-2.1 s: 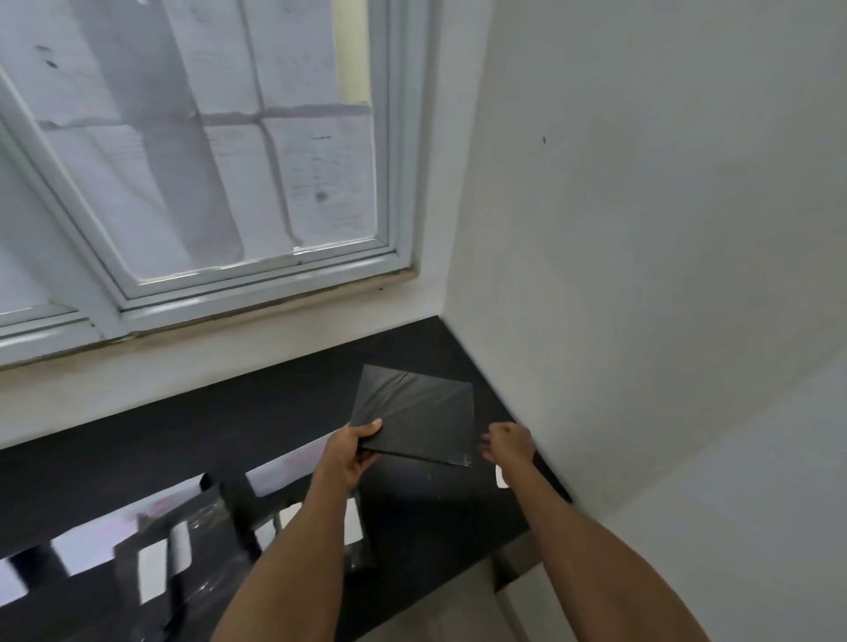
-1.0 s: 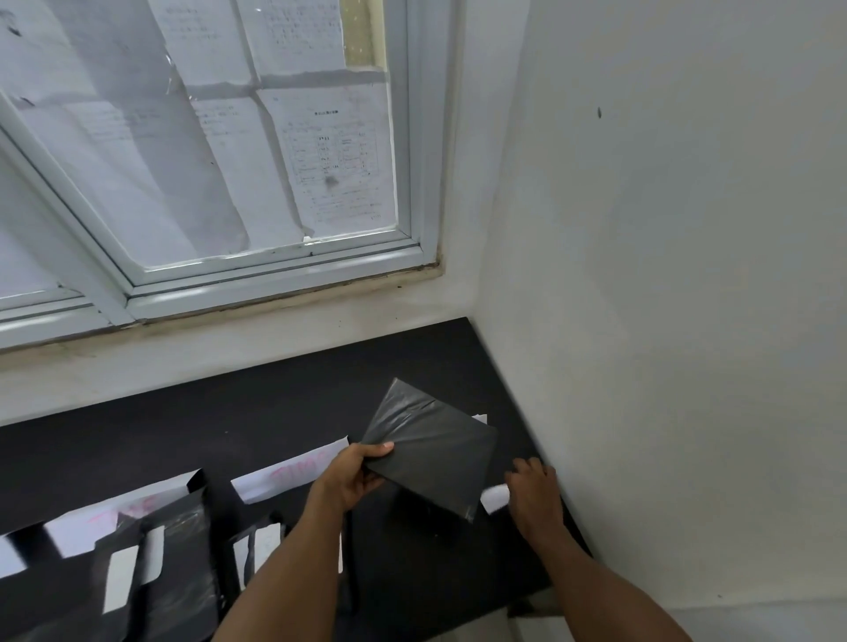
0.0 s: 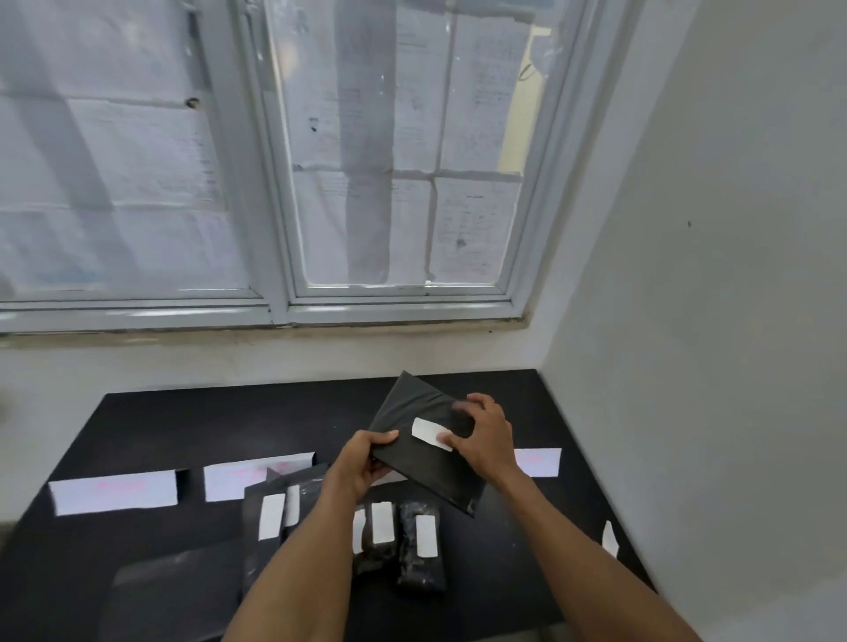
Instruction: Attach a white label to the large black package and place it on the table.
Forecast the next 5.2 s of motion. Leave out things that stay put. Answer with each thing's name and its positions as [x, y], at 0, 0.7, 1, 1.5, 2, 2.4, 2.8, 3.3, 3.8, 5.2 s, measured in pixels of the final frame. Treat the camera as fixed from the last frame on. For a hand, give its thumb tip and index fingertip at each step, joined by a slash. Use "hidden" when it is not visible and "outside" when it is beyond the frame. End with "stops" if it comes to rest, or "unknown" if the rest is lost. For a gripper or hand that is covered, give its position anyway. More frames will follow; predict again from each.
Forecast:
large flat black package: [426, 441] [324, 431] [286, 436] [253, 447] [249, 444] [240, 451] [241, 448] [233, 457] [226, 475] [78, 600]
white label: [431, 433] [292, 439] [239, 450] [195, 462] [187, 457] [173, 466] [176, 461] [167, 470] [161, 486] outside
left hand: [400, 440]/[400, 438] [260, 466]/[245, 457] [203, 450]/[191, 466] [145, 468]/[148, 481] [143, 458]/[136, 474] [120, 461]/[115, 491] [139, 480]/[123, 479] [110, 470]/[114, 493] [101, 514]/[100, 518] outside
right hand: [438, 434]/[452, 410] [289, 456]/[348, 391] [229, 467]/[298, 389] [190, 482]/[245, 397] [191, 431]/[251, 387] [156, 463]/[231, 395] [179, 432]/[233, 392] [154, 464]/[227, 397] [202, 447]/[219, 448] [121, 610]/[142, 546]

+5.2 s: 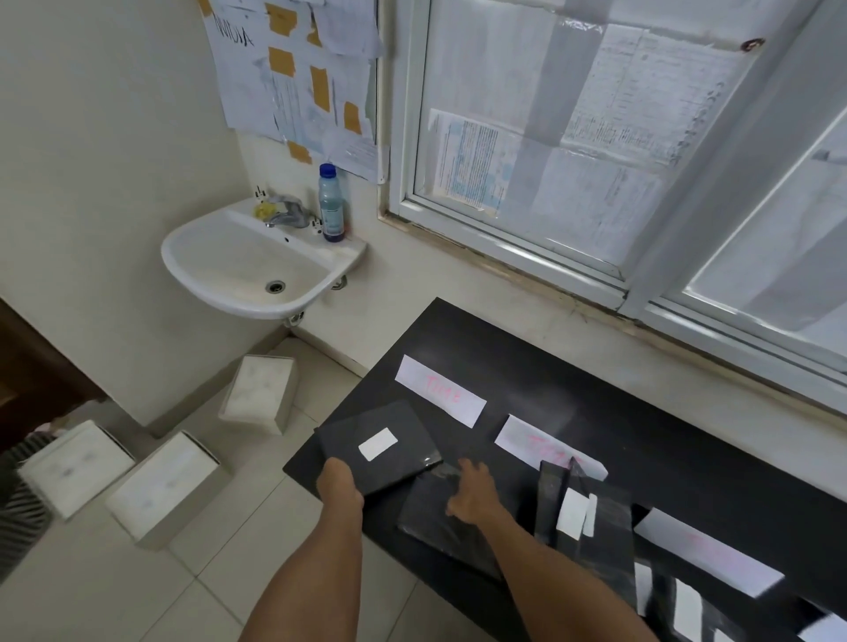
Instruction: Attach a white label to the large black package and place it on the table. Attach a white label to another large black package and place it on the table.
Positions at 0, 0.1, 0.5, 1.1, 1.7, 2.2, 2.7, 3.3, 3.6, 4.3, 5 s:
medium flat black package: [443, 520] [445, 519] [446, 521] [441, 543] [550, 475] outside outside outside outside outside [829, 552]
white label: outside outside outside outside outside outside outside outside outside outside [823, 520]
left hand: [349, 461]/[352, 457] [355, 460]/[360, 456] [367, 482]/[365, 498] [410, 517]/[405, 528] [526, 483]/[540, 461] outside outside outside outside outside/[832, 536] outside/[806, 489]
right hand: [447, 507]/[464, 460] [455, 525]/[472, 465] [461, 537]/[481, 475] [456, 523]/[481, 521] [594, 494]/[588, 490] outside outside outside outside outside outside

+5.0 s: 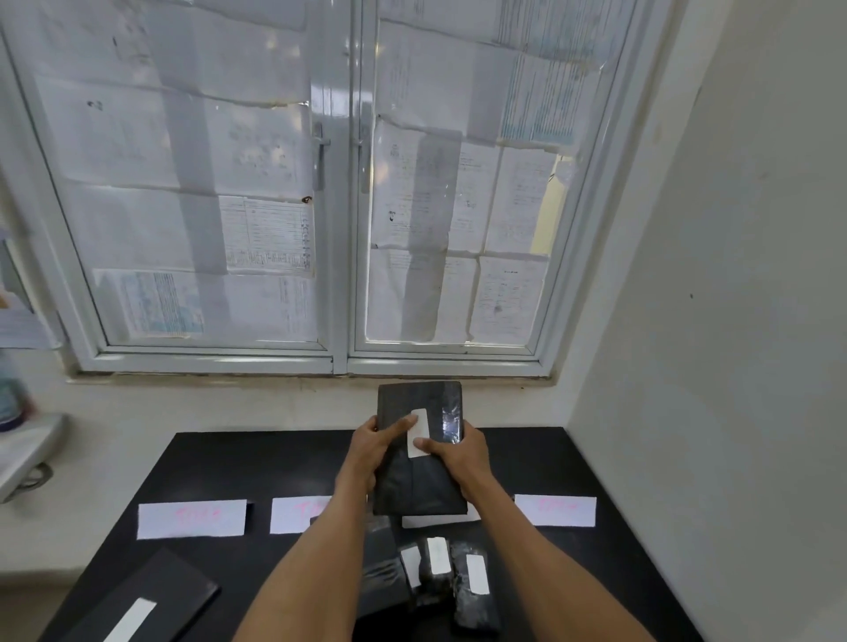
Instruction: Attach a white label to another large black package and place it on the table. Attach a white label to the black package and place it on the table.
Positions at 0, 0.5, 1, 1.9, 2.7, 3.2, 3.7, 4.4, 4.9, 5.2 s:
medium flat black package: [420, 447] [399, 446] [372, 455] [301, 491] [237, 627] [238, 633] [236, 624] [358, 461] [430, 464] [434, 474]
white label: [418, 433] [391, 430] [362, 441] [293, 476] [226, 605] [227, 612] [232, 624] [350, 452] [426, 455] [430, 464]
left hand: [417, 421]/[403, 421] [376, 407]/[375, 423] [350, 455]/[349, 437] [272, 449]/[257, 491] [174, 571]/[173, 578] [211, 559]/[206, 560] [191, 575]/[200, 583] [305, 446]/[315, 442] [399, 441]/[402, 446] [408, 448]/[409, 455]
right hand: [416, 441]/[435, 426] [387, 424]/[416, 409] [369, 456]/[383, 432] [316, 461]/[320, 463] [268, 572]/[279, 570] [278, 587]/[296, 617] [288, 574]/[305, 588] [384, 451]/[389, 460] [464, 443]/[466, 451] [470, 451]/[469, 457]

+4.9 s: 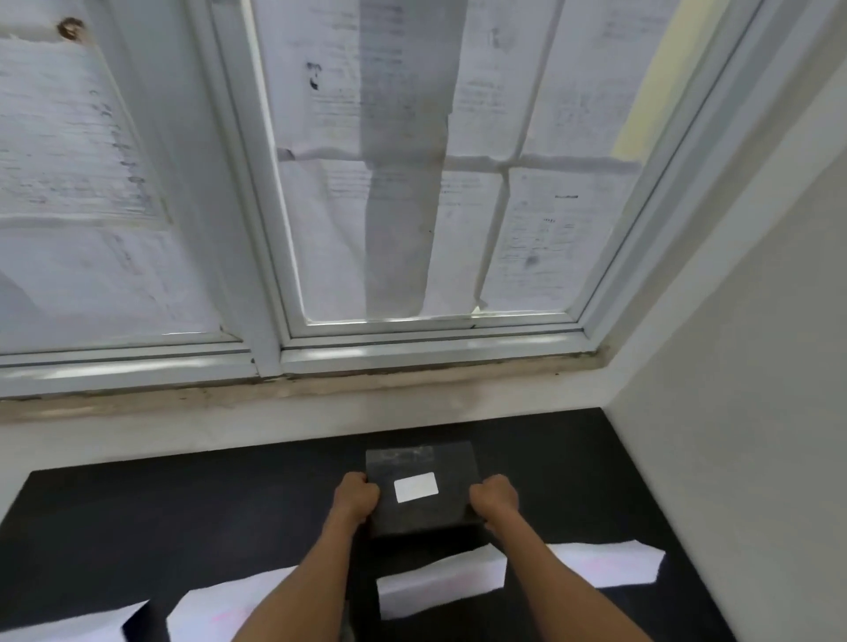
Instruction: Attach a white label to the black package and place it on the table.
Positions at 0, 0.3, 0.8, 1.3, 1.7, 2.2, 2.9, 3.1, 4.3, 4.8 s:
large flat black package: outside outside outside outside outside outside outside outside [72, 558] [63, 548]
white label: outside outside outside outside outside outside outside outside [4, 600] [2, 583]
left hand: [372, 494]/[378, 495] [388, 497]/[390, 500] [355, 501]/[360, 480] outside outside outside outside outside outside outside
right hand: [475, 492]/[477, 499] [483, 494]/[481, 500] [447, 498]/[452, 482] [155, 618]/[148, 605] outside outside outside outside outside/[69, 507] outside/[66, 520]

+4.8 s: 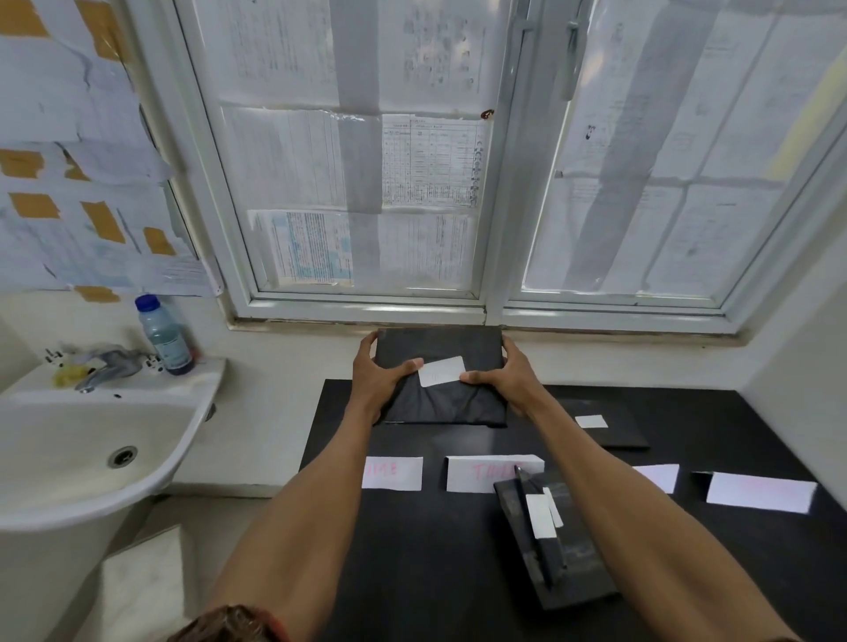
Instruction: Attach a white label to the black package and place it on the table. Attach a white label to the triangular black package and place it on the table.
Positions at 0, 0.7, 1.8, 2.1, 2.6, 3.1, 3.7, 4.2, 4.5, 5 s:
large flat black package: [441, 375] [421, 374] [382, 433] [367, 429] stops
white label: [442, 371] [422, 369] [379, 422] stops
narrow triangular black package: [541, 524] [541, 524] [541, 524] [542, 524] [544, 525] [564, 487] [613, 435] [638, 398] [673, 394] [715, 417]
left hand: [423, 362]/[384, 332] [405, 374]/[365, 316] [373, 383]/[358, 384] [443, 385]/[435, 384] [538, 504]/[533, 505] [559, 459]/[559, 468] [616, 423]/[613, 417] [647, 393]/[644, 391] [689, 389]/[683, 389] [725, 406]/[719, 405]
right hand: [458, 380]/[483, 338] [437, 372]/[468, 338] [408, 400]/[432, 393] [488, 412]/[495, 403] [576, 502]/[571, 509] [560, 466]/[563, 466] [615, 392]/[623, 422] [663, 408]/[665, 392] [710, 400]/[713, 371] [762, 413]/[750, 399]

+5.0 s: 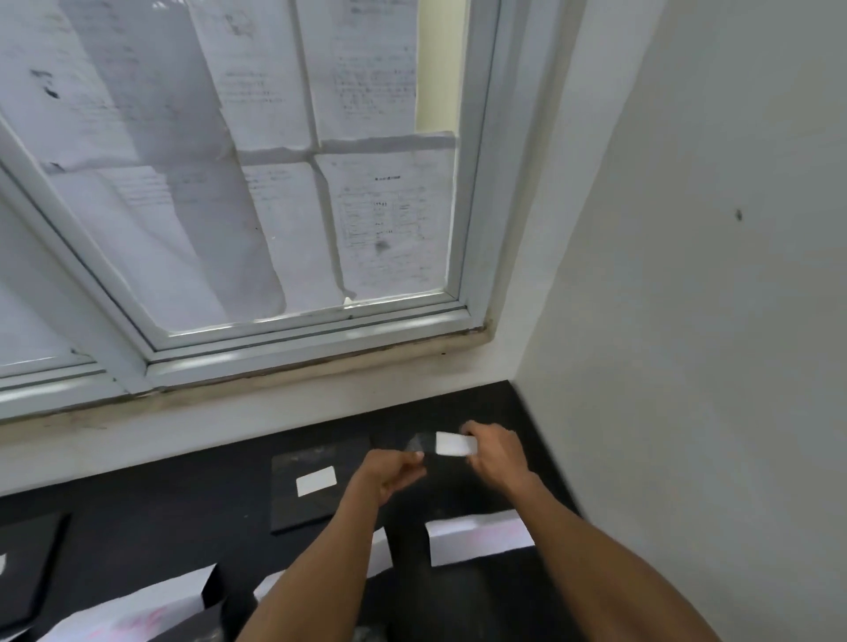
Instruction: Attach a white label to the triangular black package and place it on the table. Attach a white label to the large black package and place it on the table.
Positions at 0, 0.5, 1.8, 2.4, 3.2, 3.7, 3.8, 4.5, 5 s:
narrow triangular black package: [451, 445] [455, 464] [473, 459] stops
left hand: [422, 461]/[420, 458] [376, 467]/[372, 456] outside outside outside outside outside outside [1, 597]/[17, 587]
right hand: [469, 457]/[461, 436] [481, 468]/[472, 438] outside outside/[52, 639] outside outside/[9, 552] outside/[11, 553] outside/[40, 528] [137, 564]/[145, 552]

